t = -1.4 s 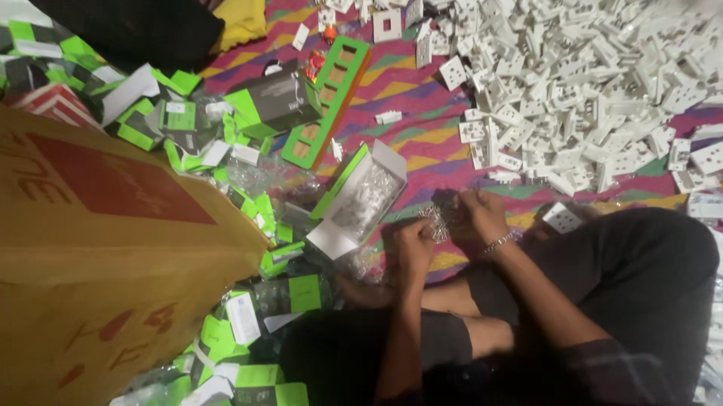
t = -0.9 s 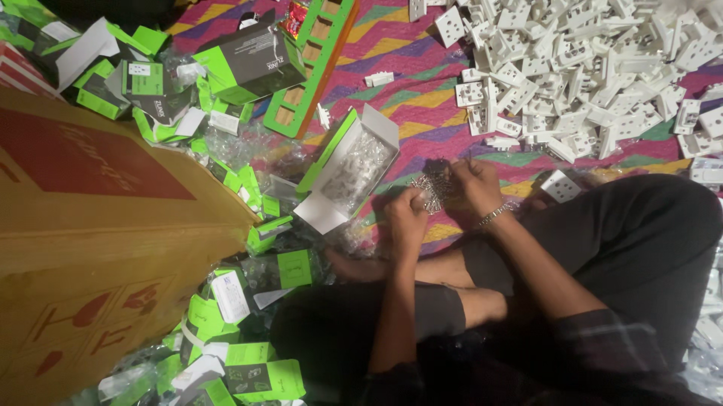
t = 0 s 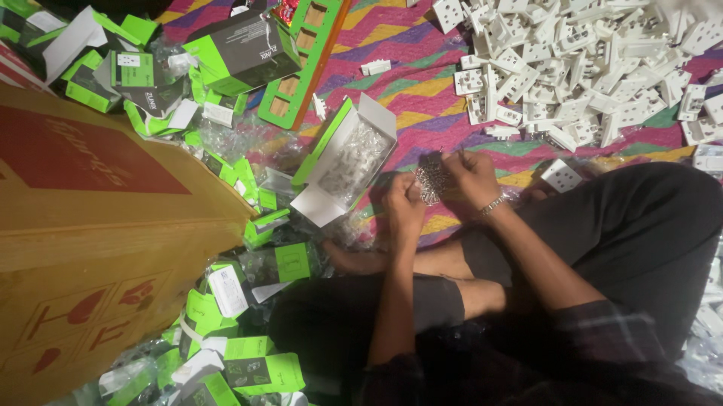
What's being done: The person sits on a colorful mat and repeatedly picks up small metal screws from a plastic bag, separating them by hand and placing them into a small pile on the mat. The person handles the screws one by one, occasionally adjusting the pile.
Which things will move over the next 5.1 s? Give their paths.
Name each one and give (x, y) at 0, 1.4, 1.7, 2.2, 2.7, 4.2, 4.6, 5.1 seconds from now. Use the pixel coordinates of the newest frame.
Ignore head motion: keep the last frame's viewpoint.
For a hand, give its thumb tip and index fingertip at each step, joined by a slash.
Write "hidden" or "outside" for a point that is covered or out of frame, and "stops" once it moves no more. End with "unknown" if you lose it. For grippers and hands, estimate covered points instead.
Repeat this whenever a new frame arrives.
thin metal pick tool: (462, 158) hidden (411, 198) (405, 200) (411, 198) (468, 161) (468, 163) (439, 178)
left hand: (417, 184)/(414, 178) (327, 219)/(315, 201) (315, 198)/(315, 178) (309, 191)/(300, 190) (339, 174)/(341, 173) (435, 179)/(433, 169) (440, 185)/(440, 185) (421, 170)/(428, 179)
right hand: (445, 157)/(446, 172) (400, 233)/(388, 215) (407, 209)/(404, 198) (402, 208)/(398, 199) (406, 207)/(398, 192) (450, 177)/(444, 176) (446, 182)/(444, 181) (450, 189)/(444, 179)

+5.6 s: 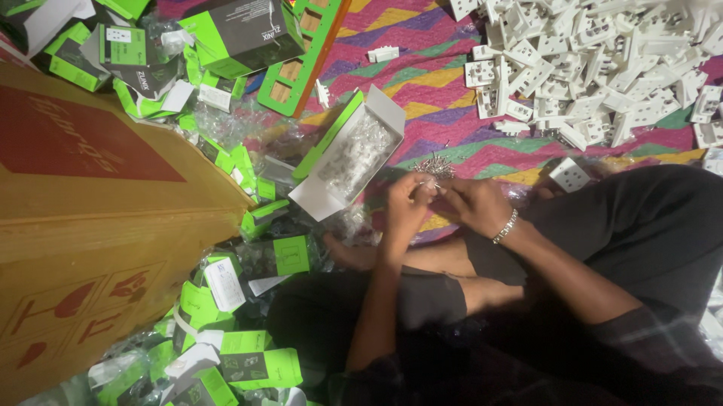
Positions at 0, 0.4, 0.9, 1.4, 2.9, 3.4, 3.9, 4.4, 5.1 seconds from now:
thin metal pick tool: (438, 187) (472, 143) (459, 159) (447, 174) (469, 147) hidden hidden hidden hidden
left hand: (433, 185)/(435, 180) (479, 222)/(487, 215) (433, 188)/(432, 182) (436, 182)/(442, 193) (415, 186)/(417, 178) (314, 206)/(304, 213) (355, 164)/(351, 163) (346, 164)/(344, 165) (410, 176)/(415, 170)
right hand: (443, 193)/(441, 183) (468, 149)/(463, 155) (430, 190)/(416, 181) (432, 180)/(434, 194) (454, 138)/(449, 149) (420, 247)/(397, 227) (421, 212)/(413, 192) (415, 209)/(410, 196) (439, 175)/(432, 160)

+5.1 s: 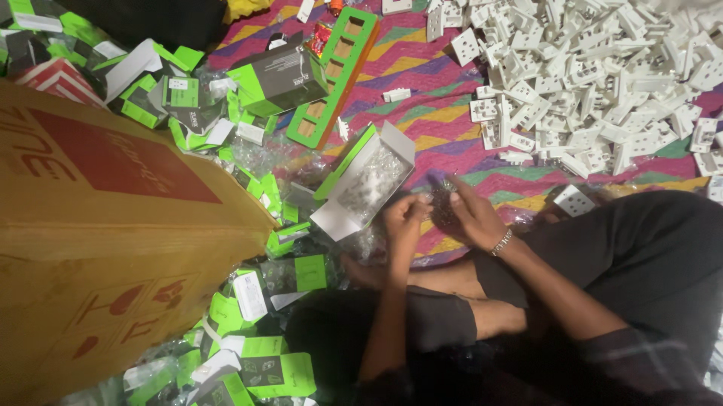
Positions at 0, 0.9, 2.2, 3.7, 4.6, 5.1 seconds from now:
small clear screw packet: (424, 202) (438, 201) hidden (428, 206) (437, 208) (439, 203)
left hand: (424, 201)/(429, 196) (441, 208)/(446, 204) (455, 186)/(456, 184) (428, 206)/(437, 215) (438, 216)/(440, 228) (465, 259)/(464, 268)
right hand: (451, 199)/(444, 186) (446, 205)/(441, 201) (428, 204)/(417, 196) (430, 207)/(424, 212) (439, 200)/(446, 208) (496, 147)/(493, 154)

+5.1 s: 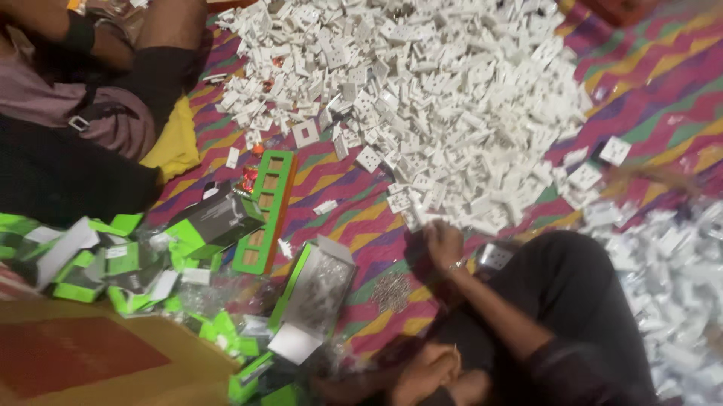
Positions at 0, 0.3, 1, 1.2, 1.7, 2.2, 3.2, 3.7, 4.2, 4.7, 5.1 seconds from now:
left hand: (436, 340)/(438, 350) (390, 294)/(388, 288) (378, 296)/(376, 293) (374, 299)/(370, 291) (374, 302)/(371, 285) (377, 296)/(375, 292) (318, 298)/(313, 289) (315, 301)/(317, 298) (305, 300)/(307, 298) (385, 302)/(383, 293) (379, 305)/(381, 300)
right hand: (425, 229)/(425, 235) (403, 252)/(410, 264) (397, 257)/(406, 270) (397, 258)/(403, 271) (396, 259)/(402, 270) (396, 255)/(400, 265) (395, 329)/(384, 319) (392, 333)/(382, 327) (387, 318)/(385, 313) (392, 301)/(392, 301) (404, 285)/(402, 293)

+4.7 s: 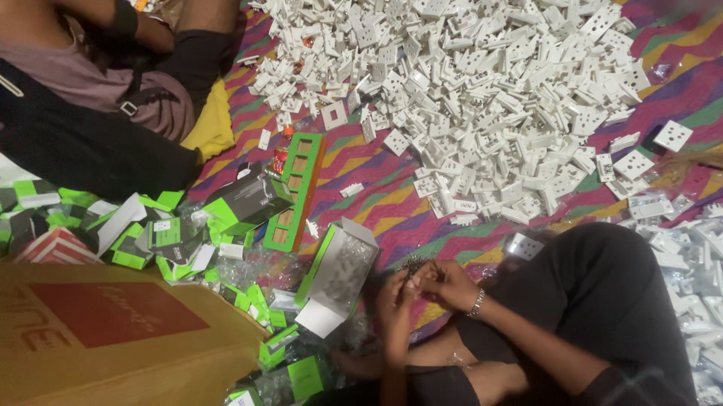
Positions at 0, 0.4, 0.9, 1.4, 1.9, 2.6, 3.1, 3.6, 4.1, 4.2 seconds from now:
small clear screw packet: (412, 280) (416, 286) (427, 278) (413, 280) (424, 287) (417, 283) (422, 280) (411, 273) (417, 277) (416, 276)
thin metal pick tool: hidden (447, 260) (441, 266) (422, 281) (430, 287) hidden hidden (442, 251) stops
left hand: (409, 284)/(407, 275) (402, 287)/(405, 282) (429, 285)/(430, 283) (410, 276)/(413, 275) (418, 283)/(419, 276) (420, 284)/(412, 273) (423, 284)/(425, 281) (405, 278)/(404, 289) (411, 281)/(408, 287) (408, 280)/(407, 281)
right hand: (416, 284)/(416, 284) (428, 269)/(426, 277) (429, 274)/(430, 275) (431, 288)/(422, 277) (431, 291)/(427, 281) (421, 281)/(416, 283) (419, 274)/(422, 282) (427, 249)/(429, 262) stops

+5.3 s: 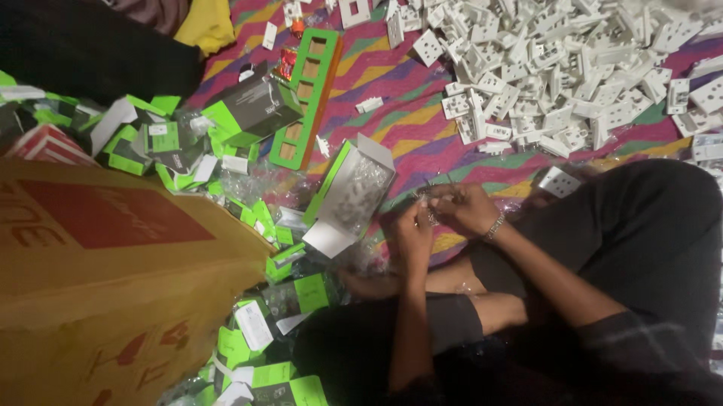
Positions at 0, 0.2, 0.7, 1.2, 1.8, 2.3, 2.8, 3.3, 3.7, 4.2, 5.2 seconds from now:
small clear screw packet: (426, 208) (428, 208) (431, 206) (434, 207) (434, 208) (436, 208) (410, 217) (428, 200) (433, 197) (424, 202) (429, 207)
thin metal pick tool: (451, 185) (453, 188) (451, 197) (448, 198) (447, 199) (445, 198) (501, 165) (460, 187) (447, 190) (444, 182) (438, 206)
left hand: (423, 205)/(424, 201) (427, 205)/(426, 199) (430, 207)/(430, 206) (434, 209)/(429, 205) (427, 206)/(431, 210) (433, 205)/(437, 207) (402, 202)/(411, 211) (428, 204)/(415, 188) (432, 201)/(432, 192) (424, 204)/(423, 199) (428, 203)/(430, 199)
right hand: (435, 202)/(431, 197) (435, 206)/(438, 207) (436, 210)/(440, 215) (438, 215)/(439, 214) (442, 211)/(449, 212) (440, 211)/(442, 208) (484, 158)/(483, 172) (439, 200)/(445, 200) (437, 200)/(440, 204) (446, 193)/(442, 183) (438, 211)/(435, 205)

